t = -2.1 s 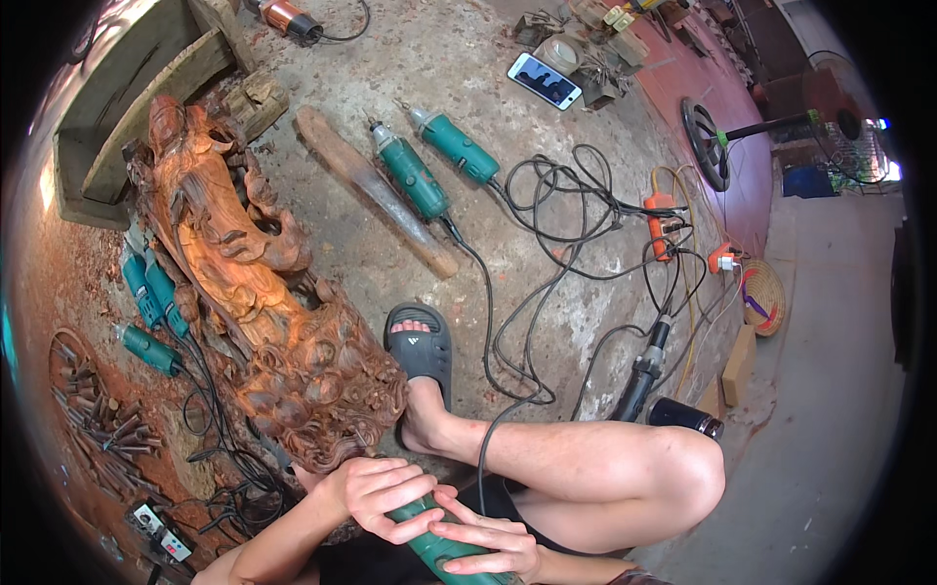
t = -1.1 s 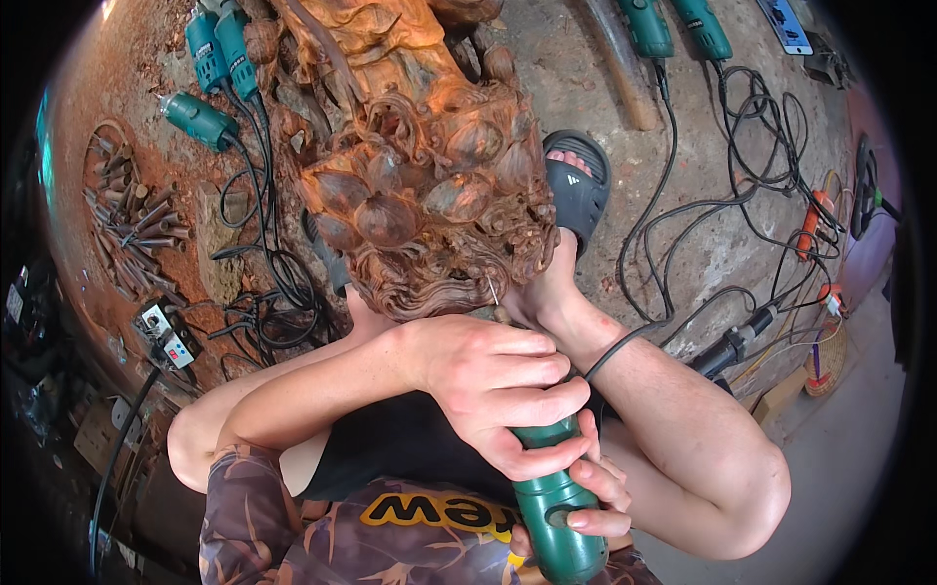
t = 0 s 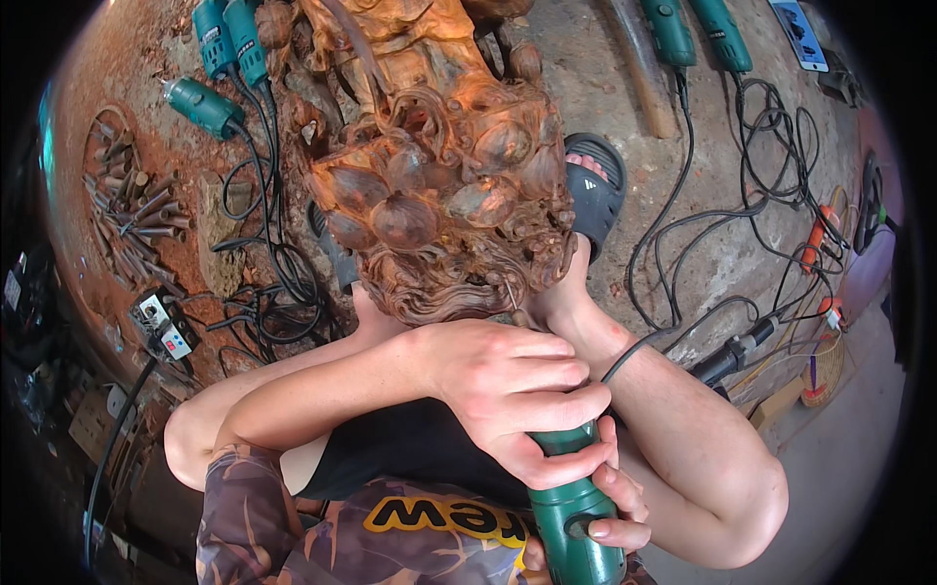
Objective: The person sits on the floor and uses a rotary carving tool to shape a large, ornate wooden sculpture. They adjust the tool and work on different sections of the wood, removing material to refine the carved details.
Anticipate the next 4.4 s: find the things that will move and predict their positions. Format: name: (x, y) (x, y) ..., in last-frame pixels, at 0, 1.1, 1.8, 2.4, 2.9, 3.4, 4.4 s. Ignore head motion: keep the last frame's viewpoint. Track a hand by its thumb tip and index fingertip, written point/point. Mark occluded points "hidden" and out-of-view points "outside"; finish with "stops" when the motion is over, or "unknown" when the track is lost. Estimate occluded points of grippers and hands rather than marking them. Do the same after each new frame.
dark green rotary tool: (568, 480) (579, 473) (793, 376) (746, 286) (741, 272) (762, 358) (708, 339)
left hand: (586, 411)/(602, 442) (593, 408)/(610, 433) (729, 364)/(758, 298) (677, 296)/(700, 231) (654, 293)/(686, 223) (694, 329)/(769, 305) (468, 168)/(454, 56)
right hand: (560, 225)/(534, 212) (550, 221)/(519, 214) (827, 470)/(844, 347) (806, 384)/(794, 246) (792, 326)/(751, 221) (806, 397)/(784, 331) (699, 332)/(712, 328)

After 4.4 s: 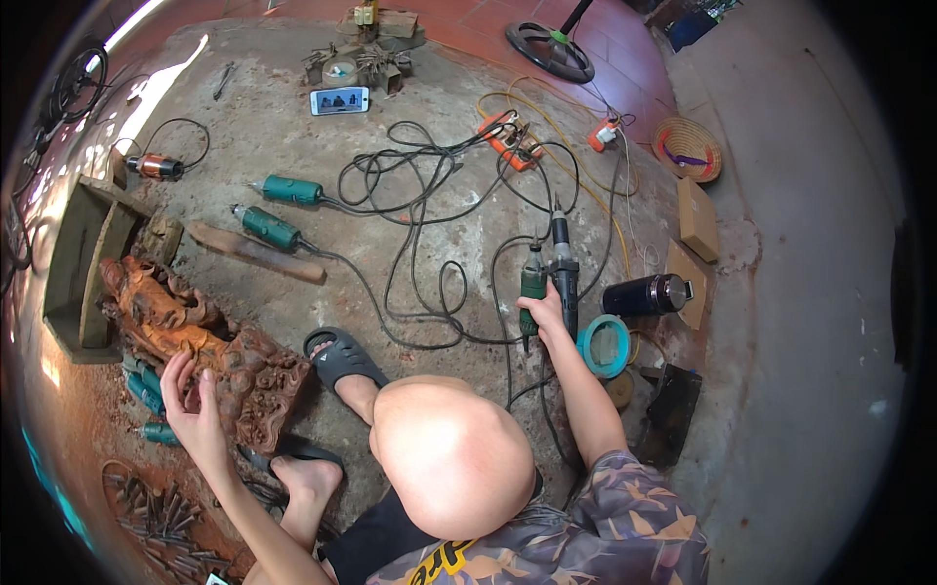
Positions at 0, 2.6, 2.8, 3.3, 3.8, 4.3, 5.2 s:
teal rotary tool: (268, 227) (341, 359) (357, 339) (314, 325) (310, 326) (296, 326) (272, 359)
left hand: (202, 371)/(186, 353) (327, 379)/(298, 345) (328, 359)/(301, 330) (306, 358)/(282, 330) (302, 360)/(276, 334) (293, 360)/(264, 336) (266, 371)/(238, 356)
right hand: (517, 299)/(526, 284) (368, 329)/(315, 325) (394, 246)/(349, 285) (323, 337)/(314, 283) (308, 336)/(304, 286) (291, 348)/(282, 287) (290, 368)/(230, 335)

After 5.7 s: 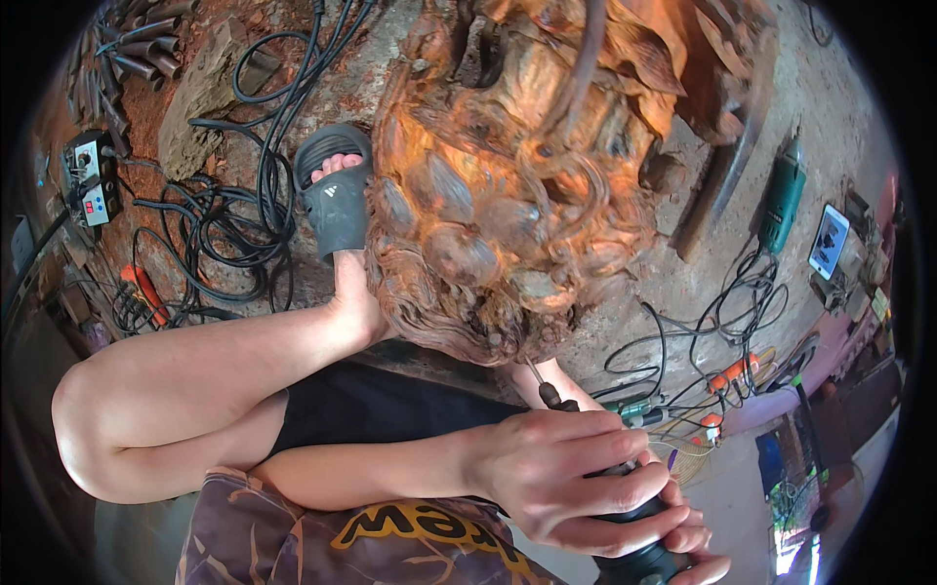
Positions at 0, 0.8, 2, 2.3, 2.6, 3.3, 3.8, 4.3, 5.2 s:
teal rotary tool: (627, 526) (612, 517) (634, 391) (752, 181) (730, 144) (749, 190) stops
left hand: (640, 505)/(678, 501) (613, 480)/(642, 481) (623, 438)/(683, 449) (541, 438)/(614, 446) (349, 354)/(344, 323) (38, 362)/(28, 353) outside outside (89, 109)/(91, 117)
right hand: (603, 581)/(681, 561) (551, 567)/(649, 541) (606, 433)/(654, 380) (724, 201)/(752, 198) (710, 153)/(735, 163) (765, 184)/(785, 153) (654, 400)/(694, 353) (567, 357)/(591, 318) (573, 349)/(595, 308)

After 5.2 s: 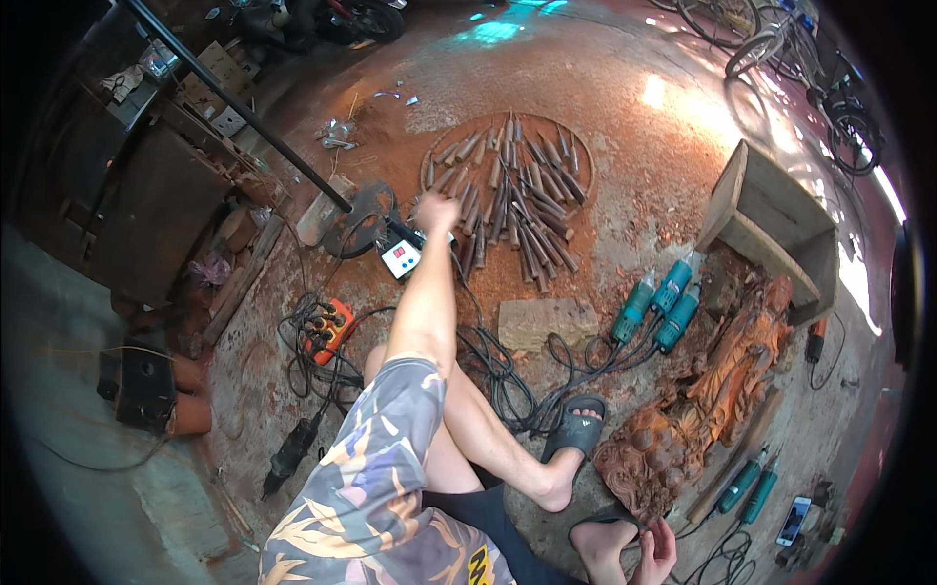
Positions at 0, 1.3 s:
slim black carving handpiece: (406, 233) (433, 129)
left hand: (455, 207)/(444, 208) (420, 144)/(440, 152)

